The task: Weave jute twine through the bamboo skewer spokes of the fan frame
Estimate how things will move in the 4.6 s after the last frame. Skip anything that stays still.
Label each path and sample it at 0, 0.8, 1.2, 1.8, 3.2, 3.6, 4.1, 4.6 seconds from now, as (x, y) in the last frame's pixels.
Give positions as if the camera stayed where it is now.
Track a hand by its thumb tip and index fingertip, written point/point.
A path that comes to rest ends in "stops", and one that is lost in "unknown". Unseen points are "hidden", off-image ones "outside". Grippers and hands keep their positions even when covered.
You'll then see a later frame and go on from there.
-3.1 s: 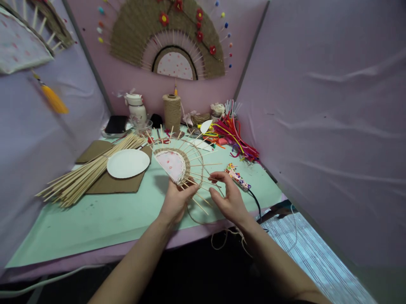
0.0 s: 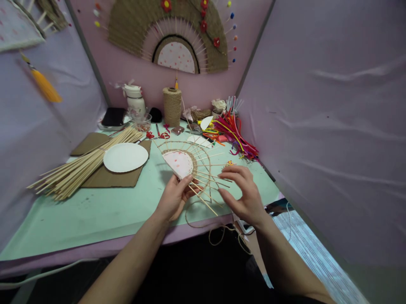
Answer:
bamboo skewer fan frame: (186, 160) (190, 144) (191, 145) (180, 143) (171, 142) (172, 145) (173, 149) (173, 149)
floral-patterned hot glue gun: (231, 165) (231, 165) (231, 165) (231, 165) (268, 159) (258, 173) (243, 173) (243, 173)
jute twine strand: (197, 226) (197, 224) (199, 205) (208, 193) (199, 195) stops
left hand: (193, 175)/(190, 174) (211, 164)/(203, 160) (194, 151)/(198, 151) (188, 151)/(185, 151) (182, 149)/(179, 149) (184, 153)/(179, 150) (186, 158)/(177, 154) (186, 158)/(180, 155)
right hand: (221, 187)/(219, 179) (220, 175)/(216, 163) (219, 169)/(218, 158) (231, 172)/(227, 171) (255, 161)/(250, 167) (244, 184)/(235, 189) (233, 181)/(229, 191) (233, 181)/(231, 193)

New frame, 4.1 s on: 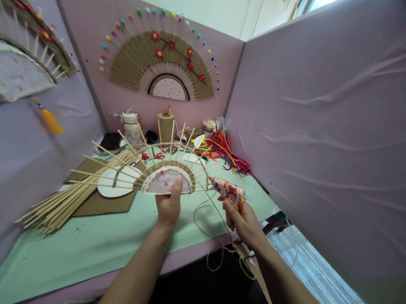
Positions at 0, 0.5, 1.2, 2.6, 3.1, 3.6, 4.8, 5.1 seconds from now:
bamboo skewer fan frame: (167, 171) (167, 171) (168, 170) (173, 167) (175, 168) (170, 167) (160, 165) (171, 166)
floral-patterned hot glue gun: (228, 191) (229, 191) (229, 191) hidden hidden hidden (241, 200) (241, 200)
jute twine strand: (194, 215) (194, 215) (194, 215) (196, 214) (196, 214) (200, 214) (216, 209) (209, 205)
left hand: (179, 179)/(171, 175) (180, 179)/(174, 176) (179, 179)/(175, 175) (179, 174)/(180, 173) (181, 175)/(182, 173) (177, 173)/(177, 172) (170, 171)/(168, 171) (178, 173)/(178, 174)
right hand: (224, 199)/(223, 209) (224, 198)/(225, 211) (224, 198)/(225, 210) (216, 188)/(217, 171) (219, 186)/(213, 177) (219, 189)/(214, 185) (218, 204)/(213, 204) (205, 224)/(201, 196)

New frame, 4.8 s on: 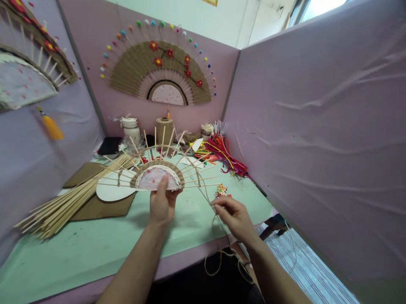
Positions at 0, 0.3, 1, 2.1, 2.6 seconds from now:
bamboo skewer fan frame: (158, 169) (169, 170) (193, 170) (170, 173) (172, 174)
floral-patterned hot glue gun: (223, 192) (223, 192) (223, 192) (220, 195) (246, 186)
jute twine strand: (214, 212) (206, 207) (210, 206) (185, 235) (188, 232)
left hand: (168, 175)/(166, 174) (176, 177)/(176, 178) (201, 197)/(201, 191) (168, 180)/(157, 177) (169, 180)/(157, 178)
right hand: (215, 207)/(210, 206) (202, 226)/(198, 199) (214, 178)/(206, 182) (219, 203)/(223, 191) (243, 193)/(244, 195)

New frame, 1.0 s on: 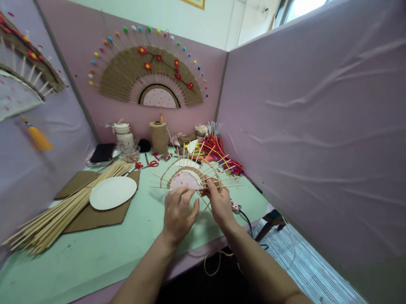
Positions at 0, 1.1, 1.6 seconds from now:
bamboo skewer fan frame: (187, 172) (164, 177) (166, 178)
floral-patterned hot glue gun: (233, 205) (216, 196) (241, 185)
jute twine strand: (206, 208) (182, 238) (185, 235)
left hand: (197, 199)/(196, 193) (163, 184)/(152, 182) (164, 185)/(151, 183)
right hand: (208, 179)/(201, 184) (216, 204)/(219, 191) (239, 192)/(240, 194)

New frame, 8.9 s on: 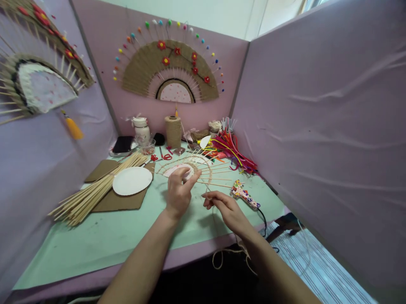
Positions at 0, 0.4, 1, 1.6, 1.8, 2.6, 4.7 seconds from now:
floral-patterned hot glue gun: (244, 194) (244, 194) (244, 194) (244, 194) (243, 191) (224, 209) (225, 210)
jute twine strand: (213, 210) (219, 209) (219, 212) (225, 215) stops
left hand: (189, 180)/(199, 171) (191, 179)/(200, 172) (197, 183)/(204, 177) (195, 181)/(203, 177) (195, 181)/(202, 177) (198, 184)/(204, 178) (194, 181)/(202, 174)
right hand: (212, 197)/(203, 197) (227, 211)/(220, 212) (232, 207)/(221, 202) (257, 200)/(251, 194) (240, 198)/(245, 190) (220, 223)/(215, 220) (222, 222)/(218, 218)

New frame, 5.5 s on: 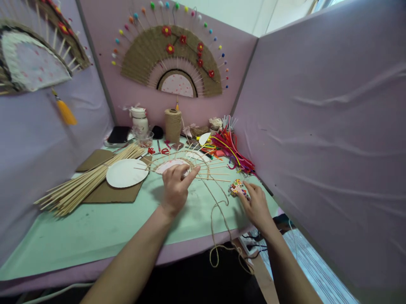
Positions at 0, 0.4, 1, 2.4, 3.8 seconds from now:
bamboo skewer fan frame: (176, 163) (176, 163) (177, 162) (173, 158) (188, 151)
jute twine strand: (219, 206) (218, 203) (211, 204) (226, 215) (216, 204)
left hand: (188, 175)/(199, 167) (190, 175)/(200, 167) (187, 176)/(200, 166) (179, 177)/(196, 170) (183, 159)/(176, 147)
right hand: (239, 192)/(242, 183) (220, 194)/(216, 187) (216, 194)/(211, 190) (224, 182)/(232, 193) (205, 160)/(204, 161)

